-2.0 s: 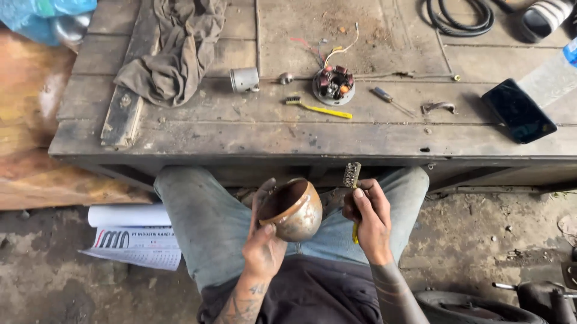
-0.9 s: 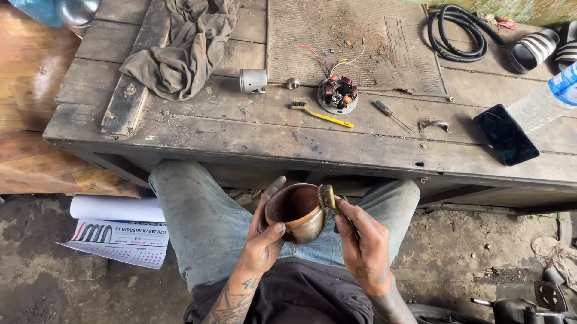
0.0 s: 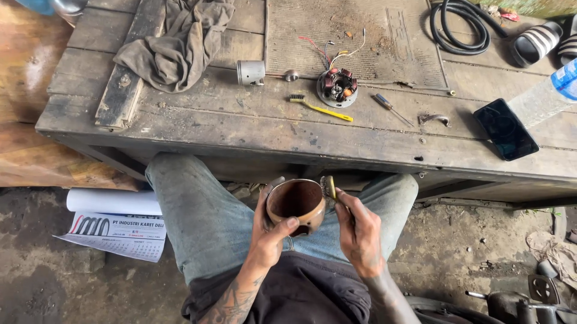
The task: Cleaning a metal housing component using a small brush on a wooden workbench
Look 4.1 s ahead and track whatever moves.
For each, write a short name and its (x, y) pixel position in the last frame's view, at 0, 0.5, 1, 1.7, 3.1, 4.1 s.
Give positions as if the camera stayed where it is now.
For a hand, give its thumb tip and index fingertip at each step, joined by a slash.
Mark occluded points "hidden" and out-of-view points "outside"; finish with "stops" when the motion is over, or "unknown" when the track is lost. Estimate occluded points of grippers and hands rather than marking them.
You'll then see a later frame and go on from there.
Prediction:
rusty cup-shaped metal housing: (297, 207) (291, 205) (291, 211) (291, 206) (289, 202) (282, 200)
yellow-handled wire brush: (336, 202) (331, 207) (332, 203) (333, 201) (329, 202) (322, 201)
left hand: (294, 221)/(284, 180) (285, 221)/(278, 179) (287, 225)/(281, 185) (286, 219)/(279, 181) (290, 217)/(275, 181) (292, 214)/(264, 184)
right hand: (336, 207)/(334, 194) (331, 212)/(328, 199) (333, 208)/(327, 192) (336, 210)/(328, 190) (332, 210)/(325, 193) (324, 208)/(321, 193)

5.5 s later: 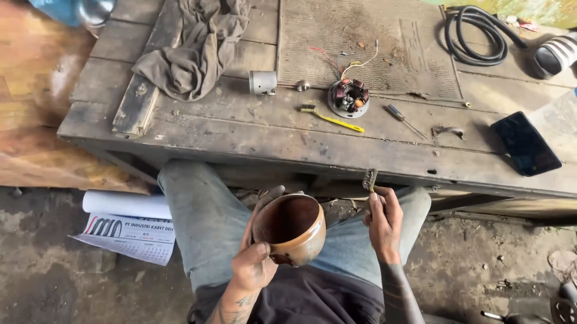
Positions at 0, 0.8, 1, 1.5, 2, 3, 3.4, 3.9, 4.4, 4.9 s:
rusty cup-shaped metal housing: (290, 229) (277, 215) (281, 191) (289, 125) (299, 122) (300, 127) (301, 129) (298, 127) stops
yellow-handled wire brush: (371, 198) (381, 214) (375, 210) (351, 179) (335, 135) (346, 124) (352, 125) (343, 126) (348, 124) (348, 124)
left hand: (267, 250)/(283, 190) (252, 218)/(274, 185) (272, 191)/(270, 168) (300, 122)/(298, 115) (307, 99)/(310, 107) (307, 110)/(311, 114) (306, 112)/(311, 117) (304, 109)/(309, 115) (302, 108)/(307, 117) (298, 115)/(306, 121)
right hand: (374, 196)/(368, 193) (385, 213)/(380, 208) (378, 211)/(374, 202) (350, 182)/(345, 170) (330, 135)/(327, 127) (331, 130)/(329, 131) (335, 130)/(334, 132) (326, 131)/(326, 133) (331, 129)/(330, 132) (329, 129)/(331, 133)

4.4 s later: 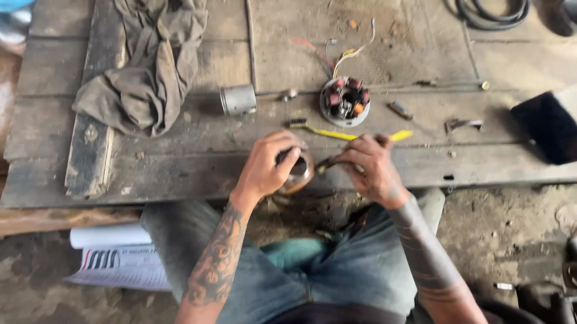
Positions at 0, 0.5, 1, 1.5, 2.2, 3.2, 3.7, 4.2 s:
rusty cup-shaped metal housing: (294, 171) (291, 176) (289, 179) (287, 181) (282, 185) (287, 177) (303, 172) (298, 180)
yellow-handled wire brush: (361, 153) (360, 154) (359, 149) (357, 149) (352, 151) (350, 164) (362, 177) (396, 151)
left hand: (297, 147)/(305, 151) (292, 158)/(303, 159) (287, 161)/(298, 162) (285, 166)/(296, 167) (278, 174)/(288, 173) (291, 160)/(299, 162) (304, 154)/(310, 155) (305, 151)/(310, 154)
right hand: (339, 162)/(337, 165) (335, 163)/(338, 166) (335, 158)/(337, 161) (337, 160)/(338, 159) (337, 162)/(336, 155) (327, 174)/(328, 176) (326, 190)/(320, 195) (366, 145)/(368, 148)

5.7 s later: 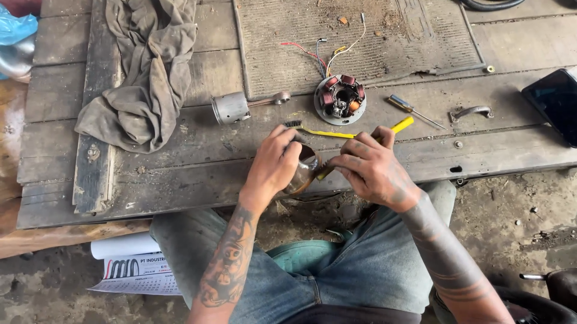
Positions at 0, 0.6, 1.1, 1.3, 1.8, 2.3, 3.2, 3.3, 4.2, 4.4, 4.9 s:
rusty cup-shaped metal housing: (298, 168) (304, 168) (305, 168) (305, 170) (303, 171) (290, 175) stops
yellow-handled wire brush: (362, 149) (365, 156) (375, 146) (370, 153) (368, 153) (366, 186) (330, 205) (333, 205) (333, 214) (327, 191) (323, 190)
left hand: (294, 145)/(306, 145) (306, 142)/(310, 144) (306, 146)/(311, 146) (307, 146)/(313, 147) (307, 152)/(314, 151) (300, 167)/(292, 148) (315, 200)/(278, 158) (311, 203)/(274, 159) (305, 195)/(279, 162) (302, 193)/(276, 162) (299, 189)/(272, 160)
right hand: (332, 164)/(334, 165) (333, 171)/(328, 175) (340, 158)/(341, 161) (335, 167)/(336, 170) (338, 167)/(336, 168) (369, 191)/(362, 172) (333, 225)/(329, 199) (337, 221)/(329, 197) (339, 234)/(334, 208) (336, 217)/(327, 188) (332, 213)/(324, 184)

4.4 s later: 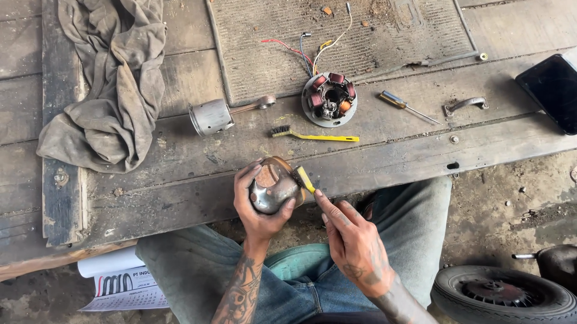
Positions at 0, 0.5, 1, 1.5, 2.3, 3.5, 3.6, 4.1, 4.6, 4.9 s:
yellow-handled wire brush: (318, 195) (314, 195) (320, 211) (321, 212) (319, 209) (302, 186) (314, 204) (321, 204) (310, 185) (321, 207)
right hand: (329, 223)/(318, 193) (325, 219)/(315, 189) (330, 233)/(320, 204) (329, 234)/(319, 207) (325, 226)/(317, 201) (313, 210)/(302, 183) (322, 224)/(312, 199) (327, 226)/(317, 200) (317, 206)/(307, 182) (327, 228)/(319, 201)

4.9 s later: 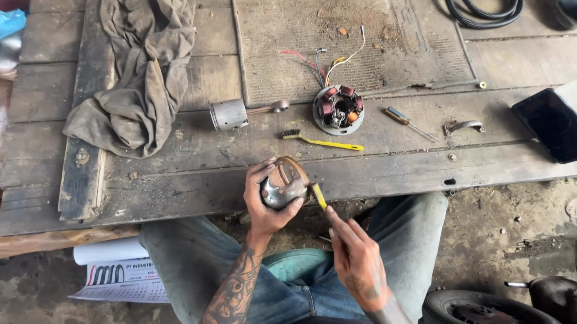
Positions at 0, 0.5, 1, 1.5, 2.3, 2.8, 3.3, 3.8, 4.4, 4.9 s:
rusty cup-shaped metal housing: (284, 184) (281, 180) (282, 182) (285, 180) (279, 175) (277, 171) (275, 175) (278, 174) (281, 170) (277, 175)
yellow-handled wire brush: (328, 212) (324, 202) (317, 188) (316, 179) (314, 184) (308, 182) (318, 206) (322, 206) (319, 196) (318, 209)
left hand: (297, 198)/(272, 168) (297, 198)/(270, 167) (297, 197)/(270, 166) (301, 195)/(272, 166) (287, 185)/(264, 159) (280, 179)/(260, 158) (287, 180)/(261, 161) (288, 181)/(262, 166) (302, 190)/(275, 166) (292, 191)/(274, 160)
right hand: (332, 231)/(327, 205) (328, 223)/(324, 197) (324, 210)/(317, 186) (324, 202)/(313, 180) (322, 208)/(316, 184) (316, 206)/(309, 183) (322, 218)/(312, 200) (326, 222)/(316, 202) (324, 215)/(320, 193) (321, 229)/(316, 201)

